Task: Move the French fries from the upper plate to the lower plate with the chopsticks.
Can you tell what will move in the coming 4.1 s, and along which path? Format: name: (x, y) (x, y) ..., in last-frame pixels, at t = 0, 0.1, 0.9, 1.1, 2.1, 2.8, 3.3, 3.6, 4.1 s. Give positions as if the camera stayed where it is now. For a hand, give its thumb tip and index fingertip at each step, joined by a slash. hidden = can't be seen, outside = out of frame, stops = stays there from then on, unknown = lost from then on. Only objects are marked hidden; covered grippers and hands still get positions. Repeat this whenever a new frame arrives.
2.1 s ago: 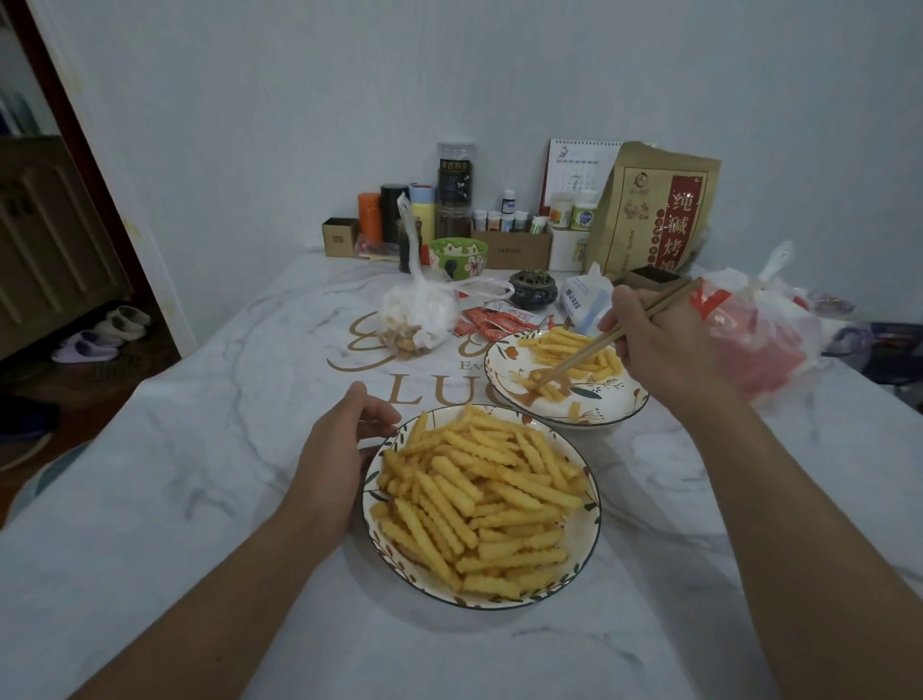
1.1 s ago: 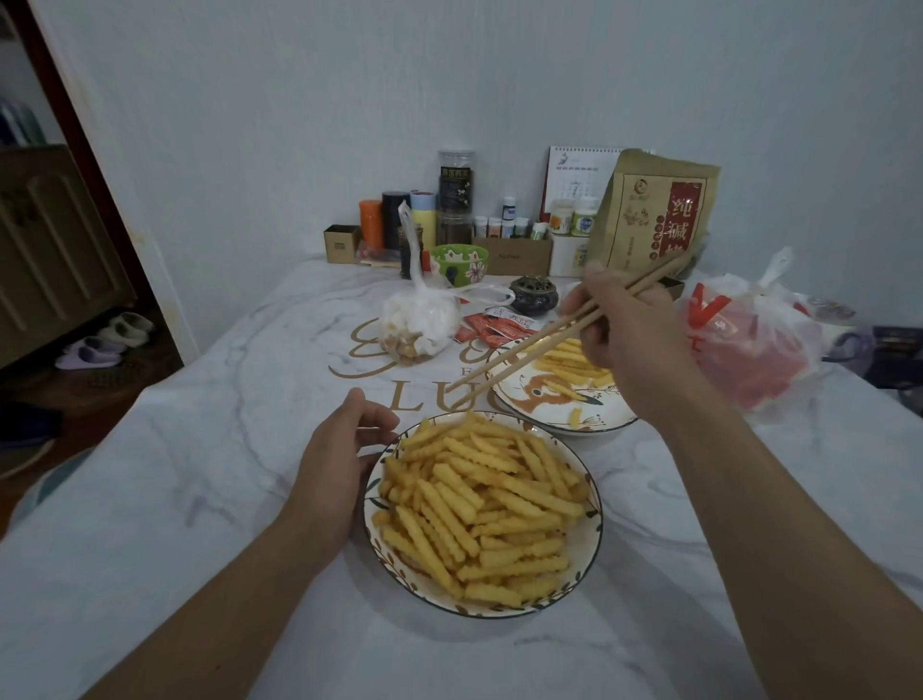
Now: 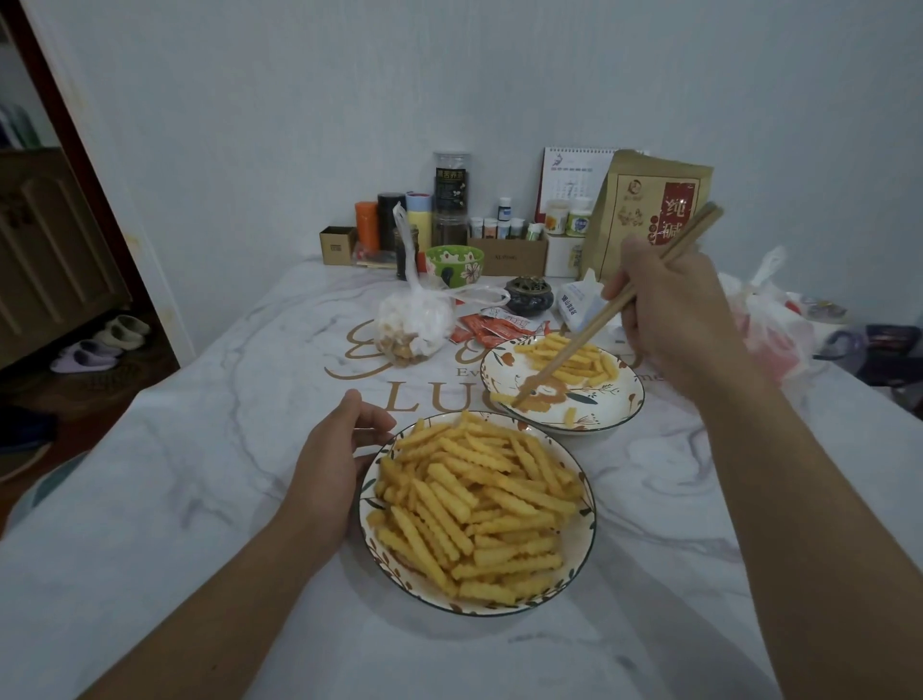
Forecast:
pair of wooden chopsticks: (617, 303) (606, 318) (630, 329) (630, 327) (652, 305) (634, 327) (566, 315) (516, 329) (622, 293)
crinkle-cut French fry: hidden hidden hidden hidden (564, 343) (565, 343) (430, 428) (415, 456) (412, 463)
right hand: (633, 234)/(605, 294) (616, 249)/(595, 306) (633, 274)/(621, 319) (642, 278)/(619, 318) (667, 260)/(639, 294) (624, 294)/(611, 331) (596, 215)/(563, 294) (521, 237)/(502, 326) (635, 238)/(608, 286)

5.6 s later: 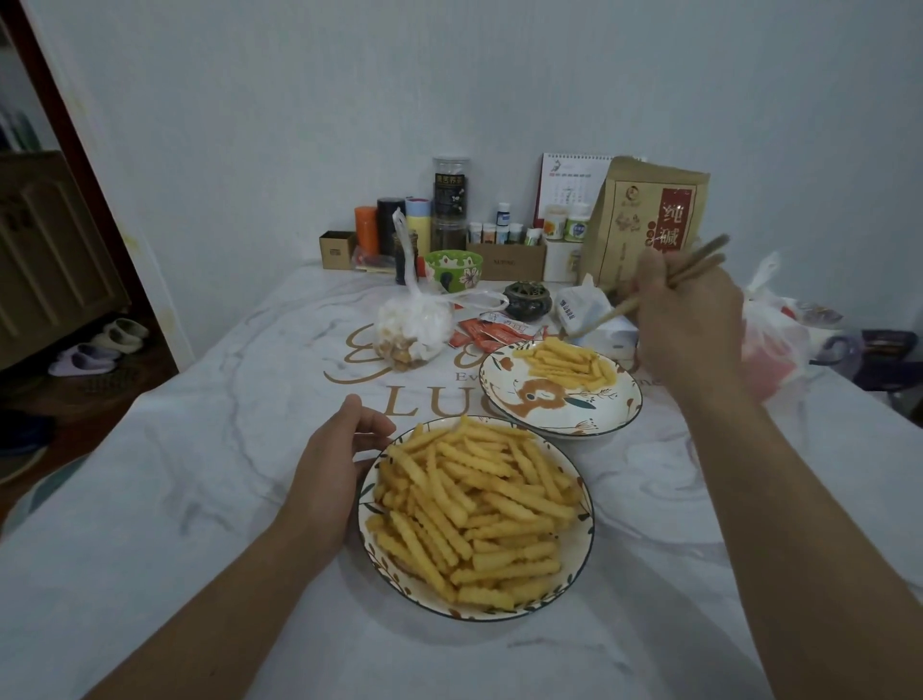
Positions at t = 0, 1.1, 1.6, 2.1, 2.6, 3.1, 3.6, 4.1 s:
pair of wooden chopsticks: (645, 294) (644, 321) (503, 366) (578, 283) (626, 337) (618, 298) (507, 347) (657, 288)
crinkle-cut French fry: hidden (549, 351) (399, 513) (413, 522) (413, 522) (413, 522) hidden hidden
crinkle-cut French fry: hidden hidden hidden hidden (555, 378) (488, 374) (433, 518) (434, 522)
right hand: (651, 252)/(623, 285) (667, 275)/(629, 316) (512, 261)/(494, 350) (591, 223)/(566, 276) (634, 293)/(618, 332) (662, 225)/(615, 286) (488, 246)/(487, 344) (667, 233)/(639, 284)

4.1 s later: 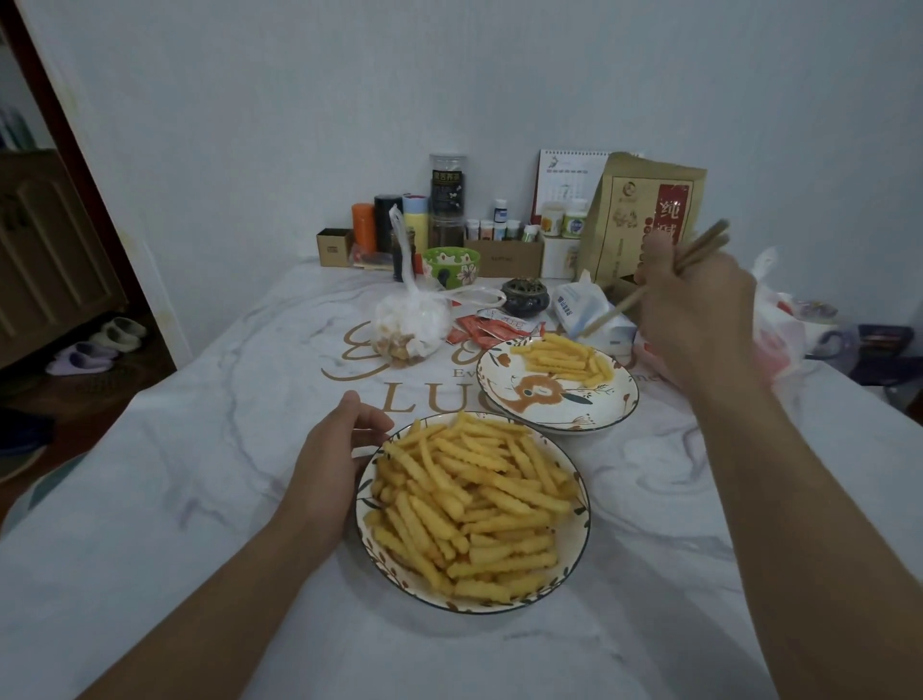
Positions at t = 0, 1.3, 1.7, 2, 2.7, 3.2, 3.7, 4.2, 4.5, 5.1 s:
pair of wooden chopsticks: (652, 283) (528, 336) (627, 269) (644, 312) (634, 322) (623, 326) (628, 312) (610, 322) (608, 322) (613, 306)
crinkle-cut French fry: hidden (402, 511) (368, 526) stops
crinkle-cut French fry: hidden hidden hidden hidden (549, 389) (548, 386) (521, 401) (511, 415) (522, 414) (487, 458)
right hand: (661, 228)/(634, 279) (510, 268)/(517, 337) (625, 221)/(601, 274) (656, 276)/(631, 301) (650, 282)/(628, 316) (636, 289)/(614, 323) (652, 271)/(622, 305) (617, 282)/(602, 320) (611, 256)/(594, 318) (622, 235)/(607, 291)

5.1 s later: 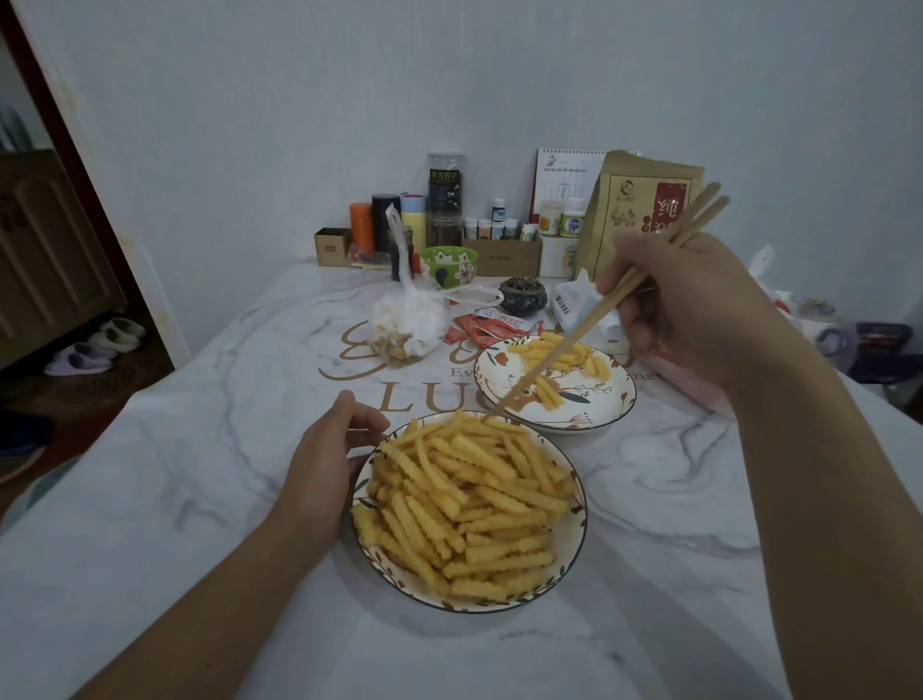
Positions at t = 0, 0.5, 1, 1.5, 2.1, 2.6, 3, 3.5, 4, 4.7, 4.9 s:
pair of wooden chopsticks: (609, 305) (620, 323) (618, 293) (561, 312) (603, 326) (564, 331) (645, 270) (644, 325) (637, 316) (610, 323) (637, 294)
crinkle-cut French fry: (544, 394) (540, 386) (496, 372) (438, 458) (438, 460) (438, 460) (438, 460) (438, 460) hidden hidden hidden
crinkle-cut French fry: (554, 393) (554, 393) (554, 393) (554, 393) (549, 405) (470, 482) (474, 491) stops
crinkle-cut French fry: hidden hidden hidden hidden hidden (598, 368) (598, 368) (598, 368) (595, 372) (508, 445) hidden
right hand: (618, 233)/(603, 289) (634, 265)/(615, 316) (668, 216)/(617, 280) (561, 235)/(553, 300) (605, 269)/(595, 329) (565, 236)/(557, 315) (658, 219)/(625, 263) (651, 282)/(642, 322) (629, 285)/(624, 327) (614, 254)/(604, 313) (652, 244)/(626, 286)

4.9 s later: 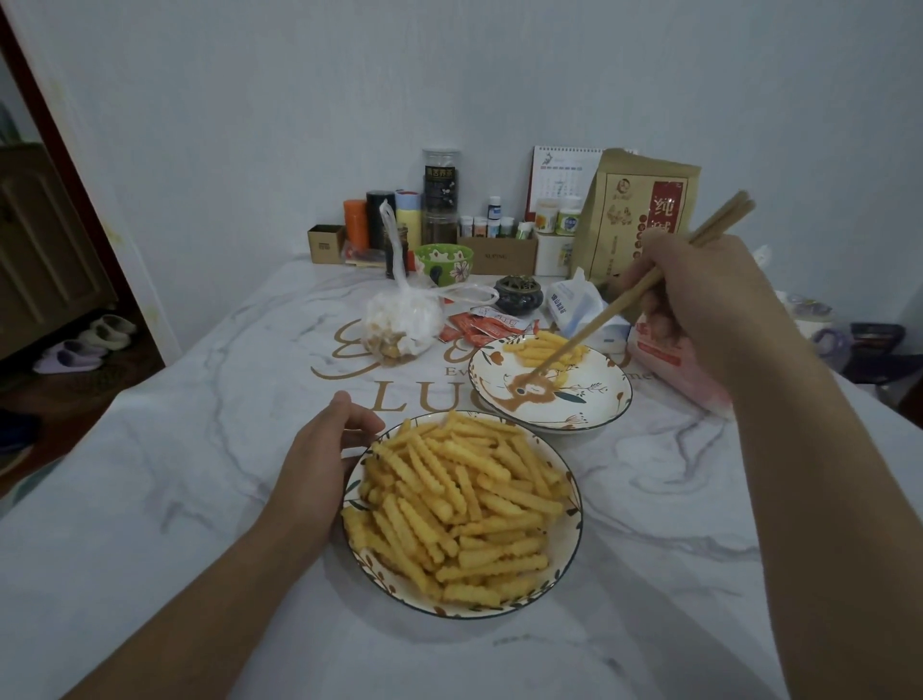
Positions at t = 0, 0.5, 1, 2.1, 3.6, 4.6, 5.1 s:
pair of wooden chopsticks: (635, 293) (613, 330) (618, 303) (613, 330) (578, 305) (610, 328) (633, 301)
crinkle-cut French fry: hidden (548, 365) (482, 428) (481, 425) hidden hidden hidden
crinkle-cut French fry: hidden hidden hidden (542, 361) (470, 456) stops
right hand: (650, 241)/(623, 285) (622, 275)/(611, 316) (633, 226)/(620, 284) (621, 286)/(604, 323) (588, 202)/(570, 289) (619, 289)/(600, 322) (675, 232)/(632, 290)

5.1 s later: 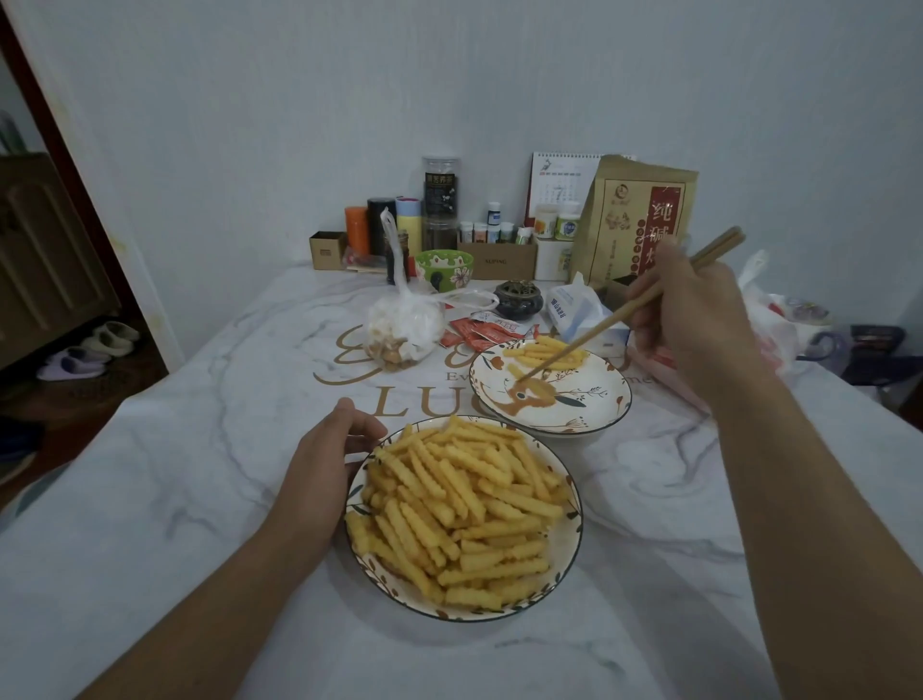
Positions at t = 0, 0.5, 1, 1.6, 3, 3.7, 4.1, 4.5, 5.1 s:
pair of wooden chopsticks: (630, 306) (573, 320) (626, 316) (616, 334) (606, 309) (612, 338) (613, 334) (608, 320) (643, 314)
crinkle-cut French fry: (519, 377) (469, 474) stops
crinkle-cut French fry: hidden hidden hidden (543, 376) (482, 437) stops
crinkle-cut French fry: hidden hidden hidden hidden hidden (543, 369) (542, 383) (495, 410) (494, 424)
right hand: (671, 238)/(629, 295) (579, 225)/(564, 302) (639, 278)/(617, 306) (637, 298)/(617, 326) (629, 245)/(605, 293) (627, 299)/(607, 330) (628, 282)/(608, 326) (637, 246)/(611, 301) (662, 271)/(632, 303)

